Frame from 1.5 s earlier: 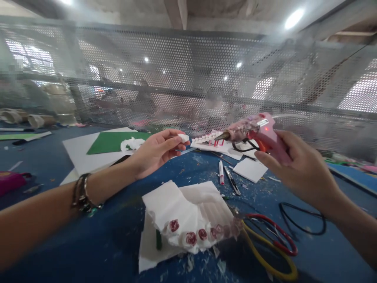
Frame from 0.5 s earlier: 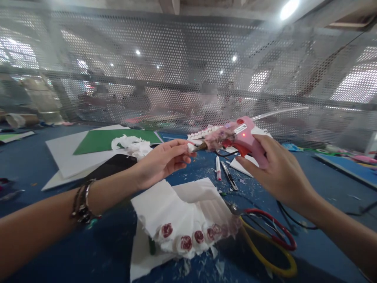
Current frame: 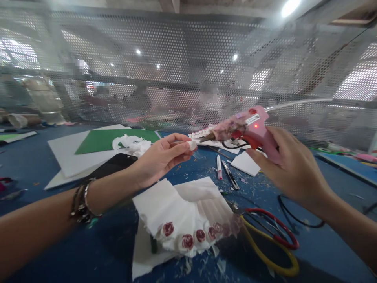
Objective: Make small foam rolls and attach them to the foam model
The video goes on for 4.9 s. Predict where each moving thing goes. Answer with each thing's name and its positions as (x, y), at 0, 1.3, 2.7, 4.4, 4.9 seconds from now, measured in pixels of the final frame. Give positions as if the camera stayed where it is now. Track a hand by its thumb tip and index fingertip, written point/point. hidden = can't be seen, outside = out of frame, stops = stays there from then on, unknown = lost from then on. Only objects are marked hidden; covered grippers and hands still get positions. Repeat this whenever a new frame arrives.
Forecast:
pink hot glue gun: (247, 126) (251, 123) (272, 115) hidden hidden
small white foam roll with red top: (192, 145) (194, 144) (183, 148) (159, 223) (153, 222)
left hand: (191, 145)/(189, 145) (197, 149)/(195, 145) (183, 152)/(183, 149) (155, 225)/(162, 229) (149, 234)/(161, 229)
right hand: (247, 149)/(254, 140) (259, 145)/(260, 129) (264, 142)/(280, 119) unknown

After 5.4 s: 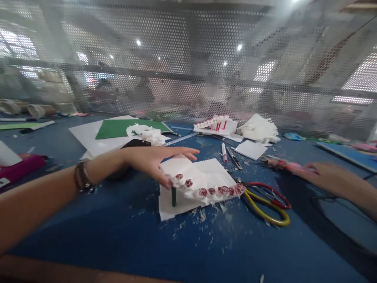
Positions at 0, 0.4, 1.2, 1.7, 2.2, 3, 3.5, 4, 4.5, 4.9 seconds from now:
pink hot glue gun: (293, 167) (281, 160) stops
small white foam roll with red top: (179, 178) (179, 178) hidden hidden hidden (200, 156) hidden hidden hidden hidden
white foam staircase model with red roses: (197, 183) (208, 172) (193, 160) stops
green foam roll: (174, 197) (192, 187) (193, 178) stops
left hand: (172, 191)/(199, 156) (192, 175)/(205, 147) (199, 168)/(197, 149) stops
right hand: (292, 164)/(299, 171) (245, 168)/(234, 158) (201, 159)/(199, 160) (200, 159)/(201, 161) (200, 159)/(198, 157) (204, 161)/(200, 160) (201, 159)/(200, 161) stops

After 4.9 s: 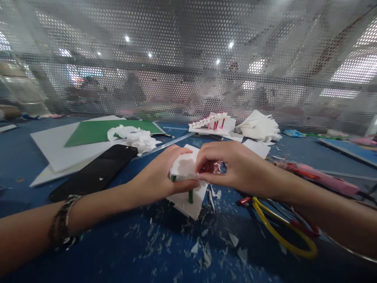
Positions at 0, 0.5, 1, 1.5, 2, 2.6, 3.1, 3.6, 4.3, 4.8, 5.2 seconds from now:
small white foam roll with red top: hidden hidden (201, 170) hidden hidden hidden hidden (198, 171) (183, 165) (182, 147) (190, 151)
white foam staircase model with red roses: (190, 175) (191, 174) (192, 175) (190, 175) (191, 174) (191, 175) (191, 174) (197, 169) (203, 149) (185, 156) (186, 162)
green foam roll: (191, 196) (191, 196) (192, 196) (192, 195) (192, 195) (192, 196) (192, 195) (191, 194) (183, 179) (179, 171) (186, 171)
left hand: (201, 182)/(196, 159) (198, 182)/(195, 157) (199, 183)/(195, 157) (198, 182)/(194, 157) (200, 182)/(195, 158) (199, 182)/(195, 157) (198, 180)/(194, 156) (196, 181)/(191, 150) (186, 169)/(185, 140) (185, 152)/(177, 136) (187, 167)/(181, 139)
right hand: (200, 176)/(200, 177) (204, 175)/(200, 176) (206, 168)/(200, 166) (196, 175)/(199, 177) (207, 174)/(199, 176) (204, 175)/(198, 176) (202, 175)/(200, 175) (235, 133)/(227, 135) (247, 118)/(237, 121) (235, 128)/(231, 135) (186, 186)/(190, 181)

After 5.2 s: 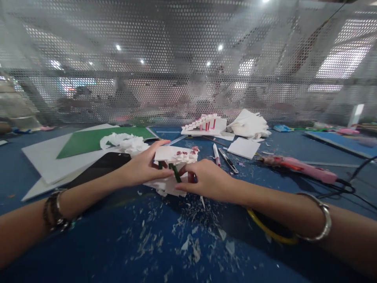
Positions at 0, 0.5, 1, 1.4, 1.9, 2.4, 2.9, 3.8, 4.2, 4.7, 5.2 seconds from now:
pink hot glue gun: (295, 166) (295, 166) (295, 166) (295, 166) (295, 166) (295, 166) (295, 166) (293, 165) (296, 148) (293, 150) (275, 148)
small white foam roll with red top: (178, 153) (180, 153) (181, 152) (182, 152) (185, 154) (179, 153) (176, 153) (176, 153) (179, 163) (163, 157) hidden
white foam staircase model with red roses: (175, 164) (174, 164) (174, 164) (174, 164) (177, 165) (175, 162) (175, 167) (175, 167) (171, 173) (173, 167) (173, 167)
green foam roll: (176, 173) (176, 172) (176, 170) (177, 170) (179, 171) (175, 168) (168, 176) (164, 187) (158, 174) (154, 187) (192, 202)
left hand: (175, 169)/(171, 142) (172, 170)/(171, 143) (171, 169)/(171, 145) (170, 164)/(164, 135) (170, 172)/(163, 174) (180, 174)/(173, 183) (174, 175)/(160, 189) (165, 196)/(153, 203) (154, 180)/(149, 180) (151, 197)/(152, 201) (202, 212)/(199, 215)
right hand: (176, 186)/(181, 182) (179, 182)/(178, 185) (180, 180)/(178, 183) (179, 180)/(177, 182) (180, 181)/(177, 184) (178, 179)/(172, 183) (198, 181)/(191, 181) (297, 172)/(300, 174) (306, 159)/(308, 162) (303, 159)/(306, 161) (283, 166)/(288, 168)

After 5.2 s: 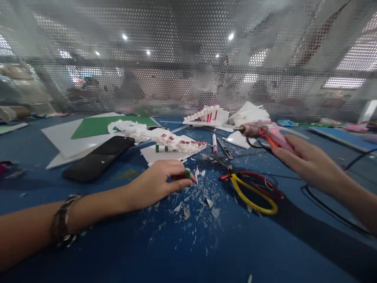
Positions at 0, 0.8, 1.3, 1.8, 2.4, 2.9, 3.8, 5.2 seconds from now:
pink hot glue gun: (268, 134) (238, 152) (238, 150) (239, 150) (259, 140) (268, 137) (263, 138) hidden
green foam roll: (186, 175) (195, 184) (195, 183) (196, 180) (191, 134) (210, 126) (211, 129) (135, 145)
left hand: (193, 181)/(191, 186) (200, 193)/(187, 198) (200, 192)/(185, 198) (197, 186)/(195, 187) (195, 131)/(198, 140) (213, 120)/(221, 132) (218, 124)/(218, 134) (141, 147)/(142, 153)
right hand: (271, 149)/(278, 152) (244, 172)/(245, 163) (248, 169)/(246, 161) (250, 168)/(248, 158) (260, 156)/(271, 164) (265, 157)/(276, 166) (264, 156)/(270, 164) unknown

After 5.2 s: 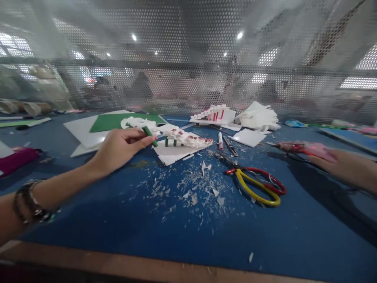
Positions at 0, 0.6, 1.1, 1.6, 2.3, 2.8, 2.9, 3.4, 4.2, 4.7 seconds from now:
green foam roll: (150, 137) (161, 143) (164, 144) (167, 148) stops
left hand: (155, 139)/(155, 144) (164, 146)/(160, 152) (166, 146)/(164, 152) (168, 151)/(165, 155) (169, 150)/(168, 154) stops

